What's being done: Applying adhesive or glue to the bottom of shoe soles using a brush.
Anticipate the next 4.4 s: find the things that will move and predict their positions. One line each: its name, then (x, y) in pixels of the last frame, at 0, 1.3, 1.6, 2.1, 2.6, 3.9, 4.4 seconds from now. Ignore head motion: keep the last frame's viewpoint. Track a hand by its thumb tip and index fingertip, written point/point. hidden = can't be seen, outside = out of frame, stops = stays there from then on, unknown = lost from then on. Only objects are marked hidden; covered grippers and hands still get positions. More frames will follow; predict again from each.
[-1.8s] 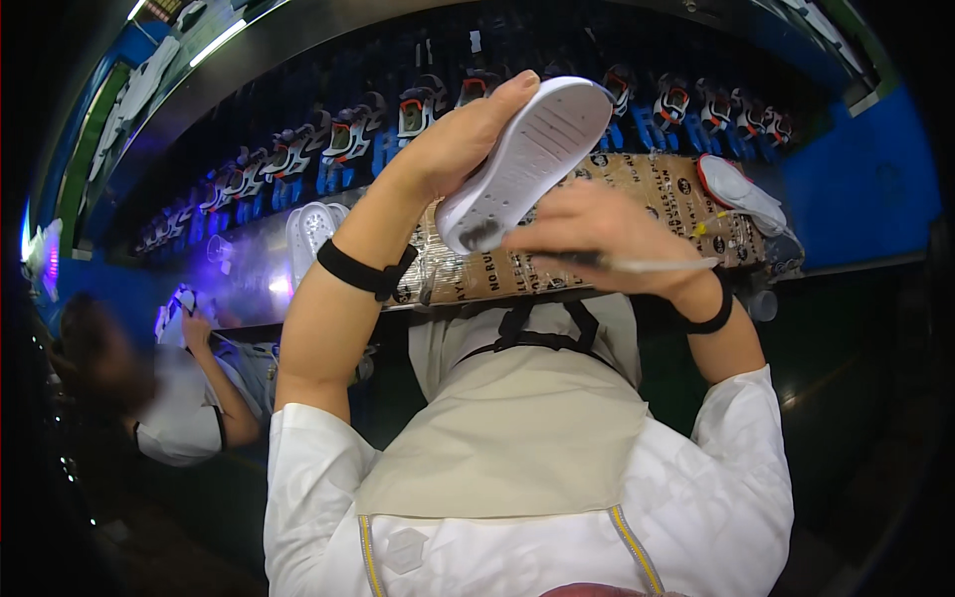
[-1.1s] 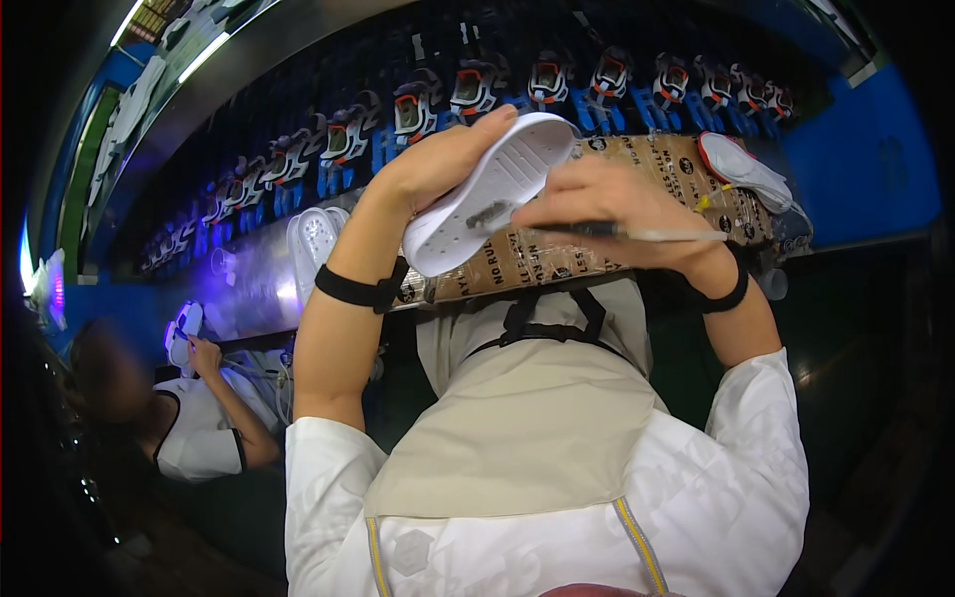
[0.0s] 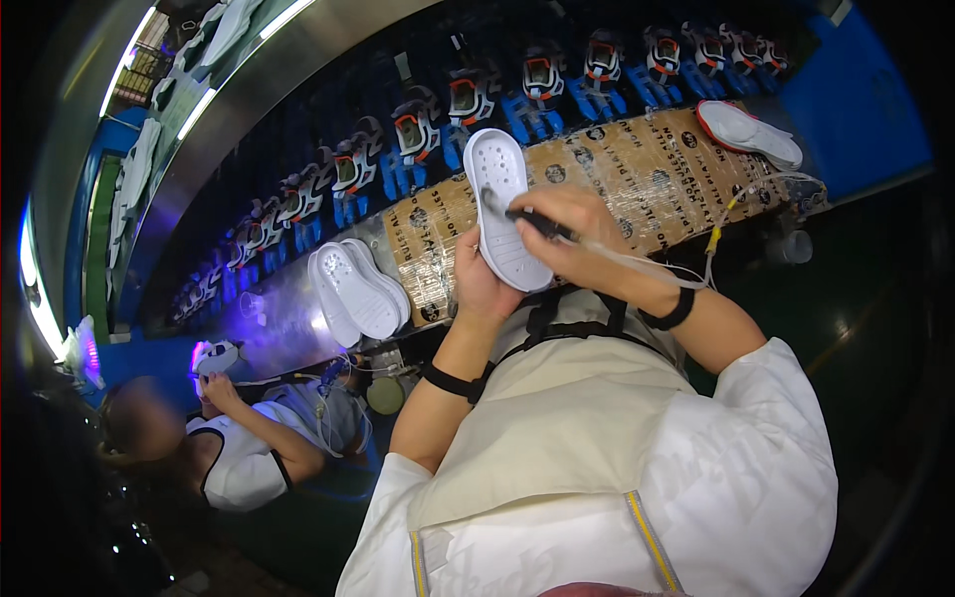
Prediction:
black glue brush with feed tube: (534, 221) (521, 257) (535, 289) (543, 277) (546, 269) (552, 166) (564, 171)
white shoe sole: (504, 209) (426, 195) (403, 185) (449, 174) (475, 187) (501, 243) (440, 235)
left hand: (472, 222)/(509, 195) (390, 216)/(445, 173) (363, 209)/(431, 158) (392, 181)/(474, 162) (427, 181)/(491, 179) (454, 244)/(515, 221) (402, 248)/(444, 210)
right hand: (529, 222)/(524, 208) (513, 300)/(483, 276) (520, 308)/(490, 288) (538, 310)/(510, 293) (543, 306)/(512, 291) (539, 188)/(529, 163) (568, 183)/(553, 162)

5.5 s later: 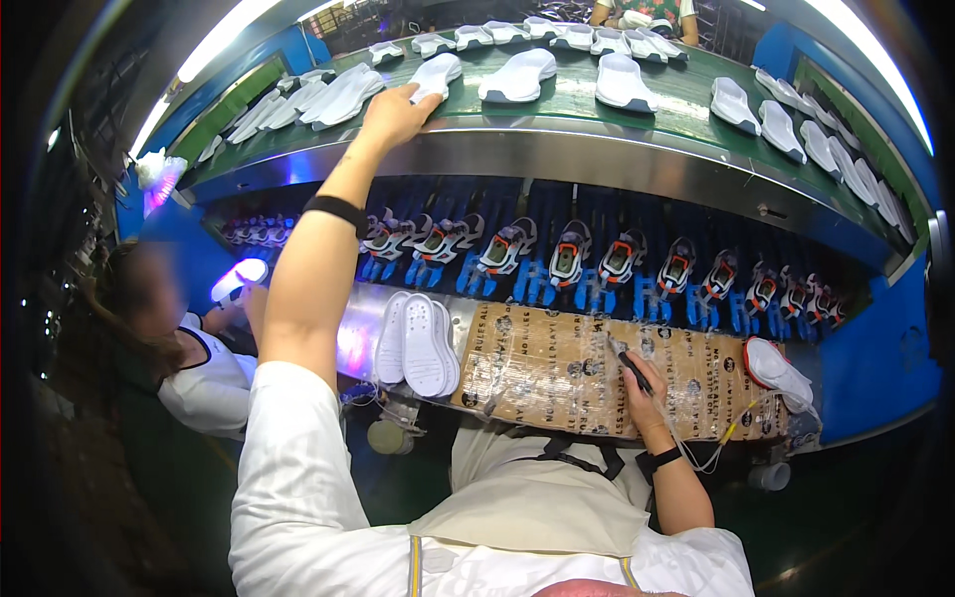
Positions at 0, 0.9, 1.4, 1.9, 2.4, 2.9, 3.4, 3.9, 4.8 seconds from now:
black glue brush with feed tube: (631, 367) (635, 362) (651, 367) (582, 351) (587, 368) (578, 348) (575, 378) (566, 422) (599, 419)
white shoe sole: (348, 96) (331, 136) (529, 408) (551, 390) (538, 368) (547, 376) (525, 349) (518, 318) (578, 343)
left hand: (439, 96)/(408, 80) (307, 161)/(303, 160) (504, 350)/(516, 343) (506, 345)/(559, 342) (494, 325)/(547, 322) (499, 329)/(548, 323) (473, 301)/(537, 301) (457, 267)/(530, 274) (611, 284)/(613, 316)
right hand: (628, 371)/(630, 355) (633, 366)/(635, 351) (647, 363)/(643, 353) (578, 355)/(572, 346) (575, 384)/(569, 369) (570, 365)/(564, 345) (553, 406)/(545, 386) (558, 429)/(545, 408) (585, 415)/(570, 396)

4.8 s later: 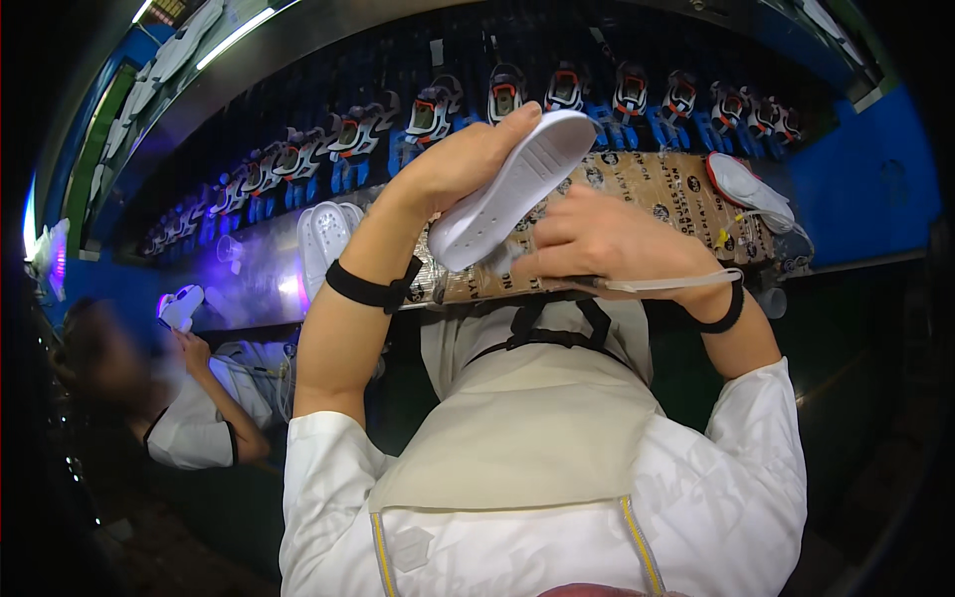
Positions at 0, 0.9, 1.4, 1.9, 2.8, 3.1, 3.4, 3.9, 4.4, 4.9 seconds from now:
black glue brush with feed tube: (567, 276) (580, 203) (531, 226) (548, 184) (532, 219) (524, 247) (532, 272) (552, 281) (557, 293) (579, 246)
white shoe sole: (512, 190) (490, 256) (501, 216) (505, 226) (469, 201) (446, 188) (424, 166) (450, 152) (509, 184) (383, 156)
left hand: (532, 110)/(546, 150) (449, 236)/(510, 239) (471, 215)/(510, 199) (475, 218)/(529, 201) (432, 206)/(478, 177) (416, 191)/(470, 161) (386, 179)/(450, 137) (396, 158)/(487, 131) (470, 162)/(515, 177) (319, 170)/(399, 121)
right hand: (548, 275)/(521, 257) (569, 206)/(564, 195) (524, 229)/(522, 216) (537, 190)/(536, 166) (513, 262)/(495, 228) (515, 289)/(498, 266) (520, 294)/(500, 269) (541, 315)/(516, 294) (554, 323)/(526, 310) (566, 266)/(552, 231)

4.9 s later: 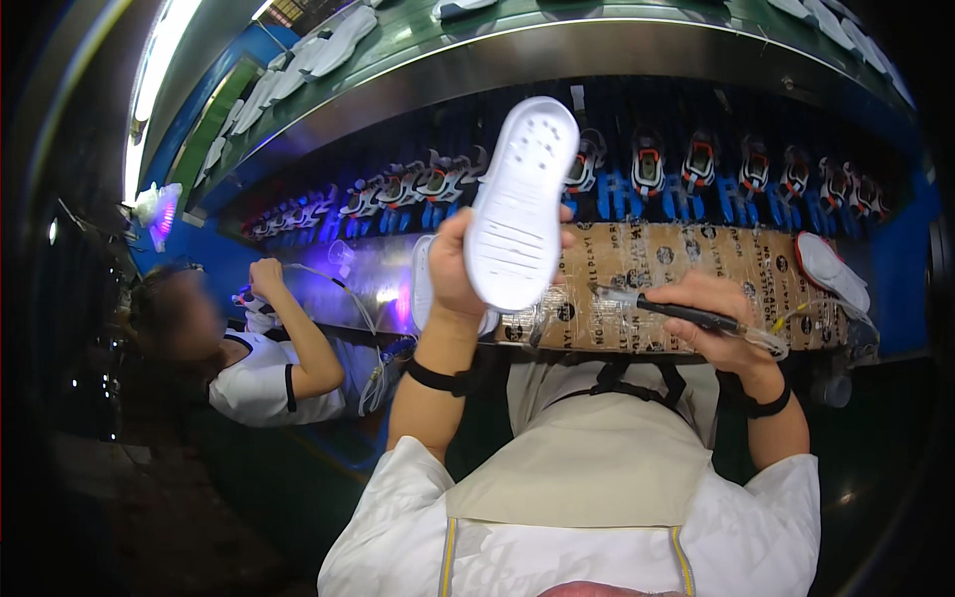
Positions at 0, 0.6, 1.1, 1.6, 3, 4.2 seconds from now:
black glue brush with feed tube: (675, 310) (658, 326) (660, 330) (664, 314) (634, 252) (636, 314)
white shoe sole: (521, 203) (416, 7) (416, 7) (416, 7) hidden hidden
white shoe sole: (343, 40) (343, 40) (355, 35) (314, 117) (602, 301) (585, 235)
left hand: (467, 204)/(540, 176) (341, 53)/(370, 47) (335, 65)/(327, 85) (272, 164)/(265, 158) (542, 261)/(595, 245) (477, 189)/(554, 171)
right hand: (662, 327)/(655, 294) (653, 340)/(643, 315) (652, 347)/(646, 318) (660, 327)/(652, 304) (616, 274)/(609, 254) (621, 331)/(605, 303)

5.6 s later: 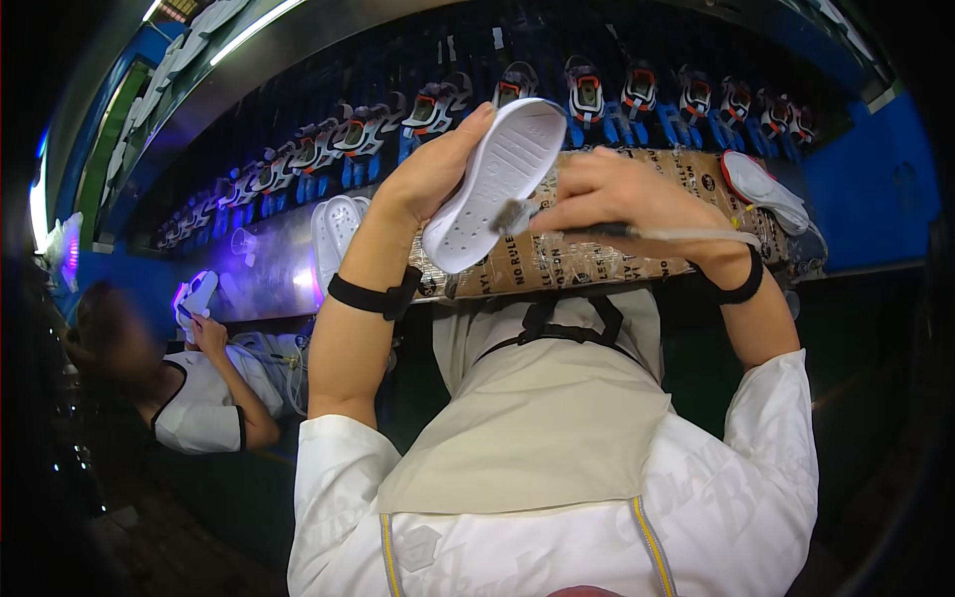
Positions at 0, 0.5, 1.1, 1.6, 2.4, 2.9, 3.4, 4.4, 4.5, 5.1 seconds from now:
black glue brush with feed tube: (579, 227) (603, 195) (532, 255) (523, 279) (545, 313) (540, 293) (561, 261) (597, 248) (598, 248) (616, 211)
white shoe sole: (495, 185) (470, 255) (504, 201) (484, 193) (450, 162) (491, 177) (321, 254) (304, 254) stops
white shoe sole: hidden hidden hidden hidden hidden hidden hidden (215, 8) (212, 8) (323, 66)
left hand: (484, 105)/(523, 132) (400, 238)/(476, 237) (468, 211)/(514, 191) (442, 211)/(493, 183) (388, 174)/(477, 149) (427, 165)/(499, 167) (309, 266)/(327, 242) (221, 5)/(215, 17) (222, 4)/(217, 18) (223, 114)/(222, 110)
right hand: (574, 249)/(545, 231) (598, 202)/(586, 191) (526, 253)/(522, 234) (515, 304)/(492, 281) (541, 338)/(514, 318) (536, 314)/(508, 290) (555, 280)/(535, 255) (592, 263)/(580, 238) (595, 261)/(582, 237) (611, 218)/(599, 202)

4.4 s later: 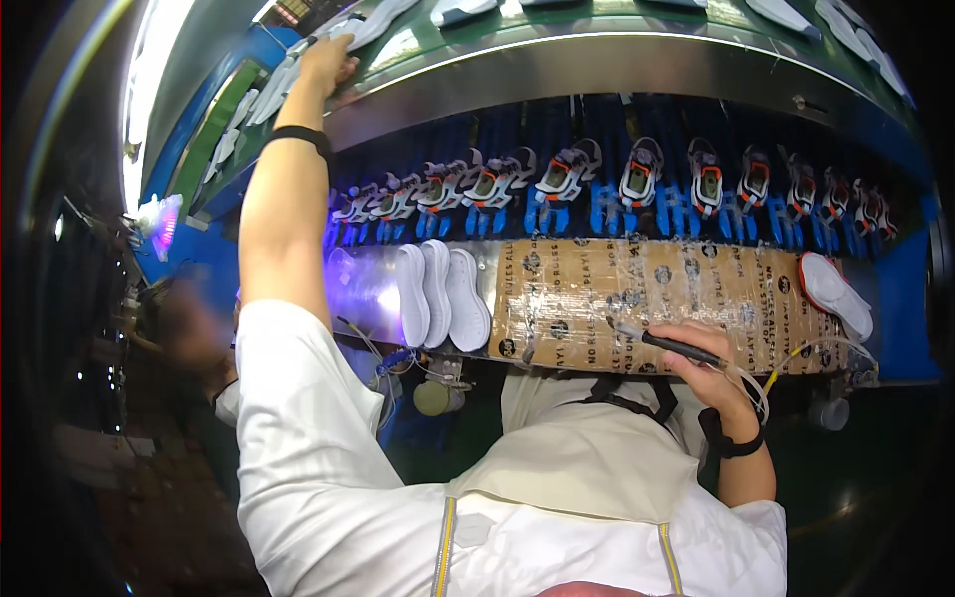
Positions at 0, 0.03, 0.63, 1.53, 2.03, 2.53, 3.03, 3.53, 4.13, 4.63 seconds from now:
black glue brush with feed tube: (670, 345) (672, 345) (695, 311) (593, 320) (595, 328) (604, 358) (619, 370) (628, 374) (648, 352) (670, 308)
white shoe sole: (343, 33) (340, 33) (453, 128) (574, 324) (551, 307) (510, 272) (557, 245) (612, 271) (581, 286) (534, 291)
left hand: (350, 32)/(343, 42) (350, 32)/(345, 42) (354, 151)/(352, 146) (523, 280)/(572, 264) (496, 263)/(557, 245) (444, 229)/(529, 212) (483, 172)/(599, 194) (635, 186)/(656, 224) (589, 205)/(621, 237) (461, 268)/(527, 258)
right hand: (663, 358)/(657, 333) (666, 357)/(659, 332) (689, 317)/(682, 300) (590, 324)/(579, 299) (586, 349)/(572, 324) (586, 387)/(564, 363) (607, 382)/(584, 358) (624, 377)/(598, 358) (636, 359)/(611, 341) (662, 323)/(649, 305)

